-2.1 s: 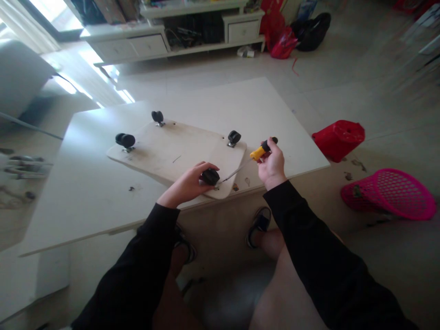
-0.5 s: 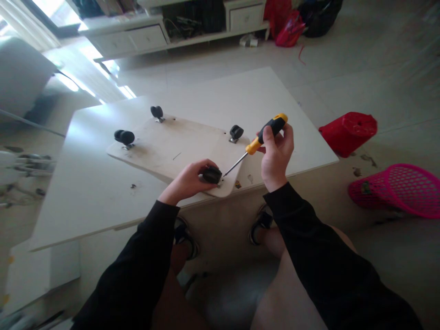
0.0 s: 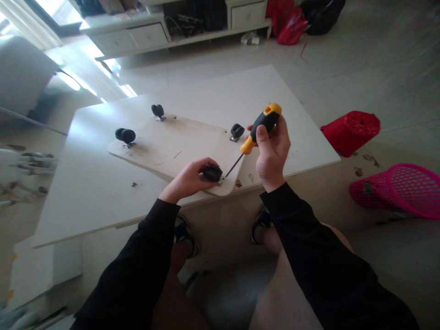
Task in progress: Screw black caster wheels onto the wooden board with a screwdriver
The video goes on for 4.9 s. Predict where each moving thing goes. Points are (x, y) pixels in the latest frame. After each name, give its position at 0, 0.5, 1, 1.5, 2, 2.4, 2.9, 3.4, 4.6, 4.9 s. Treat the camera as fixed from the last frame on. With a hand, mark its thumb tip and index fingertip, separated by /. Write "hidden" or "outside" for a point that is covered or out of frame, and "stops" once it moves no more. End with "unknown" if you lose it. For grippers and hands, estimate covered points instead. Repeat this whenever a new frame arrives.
yellow and black screwdriver: (253, 137) (250, 136) (239, 137) (241, 140) (229, 138) (231, 139) (230, 141) (230, 141) (230, 140) (232, 142)
right hand: (260, 125)/(261, 110) (252, 124)/(255, 101) (238, 131)/(240, 111) (228, 131)/(252, 104) (235, 124)/(232, 107) (242, 124)/(234, 103) (236, 133)/(233, 111) (227, 132)/(230, 109) (229, 132)/(228, 108) (221, 137)/(230, 110)

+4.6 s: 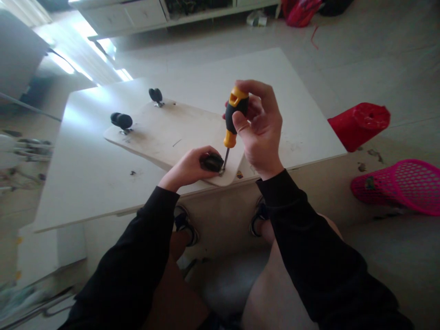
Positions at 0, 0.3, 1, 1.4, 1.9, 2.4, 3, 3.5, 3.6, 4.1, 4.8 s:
yellow and black screwdriver: (233, 124) (236, 127) (233, 124) (233, 123) (232, 124) (234, 122) (273, 114) (269, 114) (268, 114) (262, 117) (259, 119)
left hand: (220, 176)/(220, 159) (220, 176)/(220, 159) (221, 176)/(220, 160) (221, 176)/(220, 160) (220, 175)/(221, 161) (220, 175)/(221, 160) (216, 175)/(219, 149) (123, 141)/(120, 134) (110, 147)/(111, 144) (134, 179)/(135, 176) (137, 181)/(139, 180)
right hand: (233, 114)/(232, 87) (224, 119)/(235, 90) (240, 110)/(234, 79) (239, 111)/(234, 82) (233, 115)/(235, 87) (229, 113)/(242, 84) (294, 87)/(310, 75) (299, 103)/(293, 109) (297, 103)/(292, 109) (291, 105)/(286, 110) (285, 107)/(282, 111)

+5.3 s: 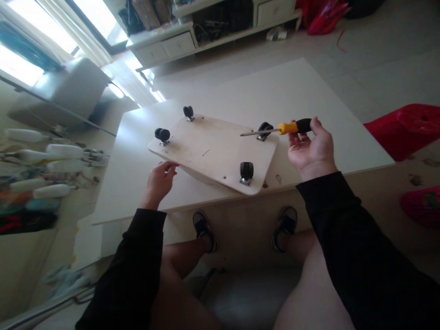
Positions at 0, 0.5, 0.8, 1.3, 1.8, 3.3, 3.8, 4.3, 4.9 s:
yellow and black screwdriver: (285, 128) (274, 133) (270, 137) (262, 142) (264, 140) (288, 134) (282, 135) (275, 137) (271, 141)
small metal screw: (178, 165) (203, 166) (224, 168) (222, 167) (223, 167) hidden hidden hidden hidden
left hand: (174, 167)/(179, 167) (203, 166)/(197, 166) (223, 168)/(217, 169) (226, 169)/(220, 171) (227, 168)/(223, 170) (239, 182)/(241, 168) (239, 183)/(241, 170) (240, 183)/(239, 180) (240, 184)/(240, 182)
right hand: (316, 116)/(312, 121) (305, 115)/(300, 125) (293, 118)/(299, 123) (279, 122)/(291, 122) (279, 122)/(292, 118) (289, 119)/(312, 97) (278, 121)/(304, 101) (264, 134)/(288, 105) (289, 135)/(277, 111)

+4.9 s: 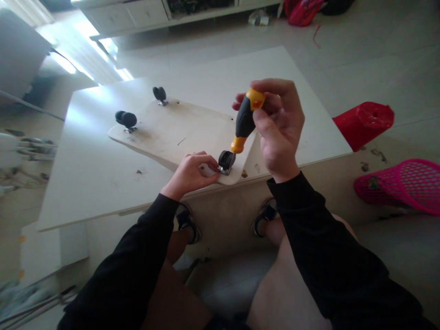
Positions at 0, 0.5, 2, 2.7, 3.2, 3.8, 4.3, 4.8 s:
yellow and black screwdriver: (244, 124) (239, 129) (240, 131) (244, 129) (240, 130) (237, 136) stops
right hand: (260, 115)/(250, 90) (244, 122)/(250, 101) (248, 126)/(249, 104) (255, 122)/(258, 102) (255, 126)/(254, 96) (243, 140)/(263, 100) (240, 140)/(255, 100) (245, 134)/(259, 99)

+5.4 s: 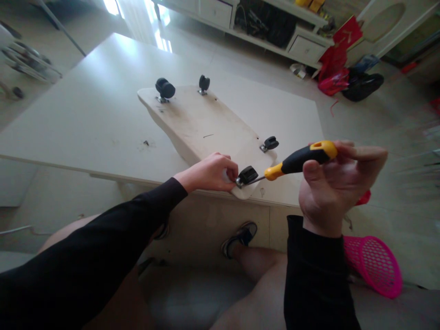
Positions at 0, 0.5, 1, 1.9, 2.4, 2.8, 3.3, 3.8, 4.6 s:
right hand: (298, 170)/(338, 154) (296, 168)/(339, 155) (297, 170)/(340, 154) (307, 168)/(332, 145) (308, 167)/(330, 140) (307, 170)/(334, 142) (304, 167)/(335, 146) (302, 168)/(336, 145) (293, 169)/(336, 148)

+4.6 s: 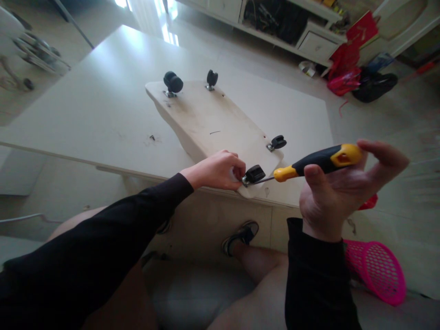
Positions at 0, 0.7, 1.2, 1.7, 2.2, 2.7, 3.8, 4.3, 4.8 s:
yellow and black screwdriver: (305, 167) (303, 163) (304, 165) (332, 165) (340, 168) (330, 169) (311, 168) (314, 169) (314, 164)
black caster wheel: (254, 174) (254, 174) (254, 174) (279, 167) stops
small metal screw: hidden hidden hidden hidden hidden hidden (158, 140) (162, 143) (212, 137)
left hand: (237, 183)/(242, 183) (233, 187)/(239, 188) (234, 188)/(238, 188) (231, 183)/(235, 181) (238, 180)/(238, 176) (253, 175)/(257, 159) (157, 143)/(159, 143) (160, 141)/(162, 144) (211, 136)/(209, 136)
right hand: (307, 169)/(355, 148) (310, 171)/(356, 145) (307, 170)/(355, 148) (364, 162)/(404, 149) (380, 166)/(381, 168) (359, 177)/(353, 172) (334, 175)/(333, 171) (336, 174)/(336, 171) (349, 163)/(347, 165)

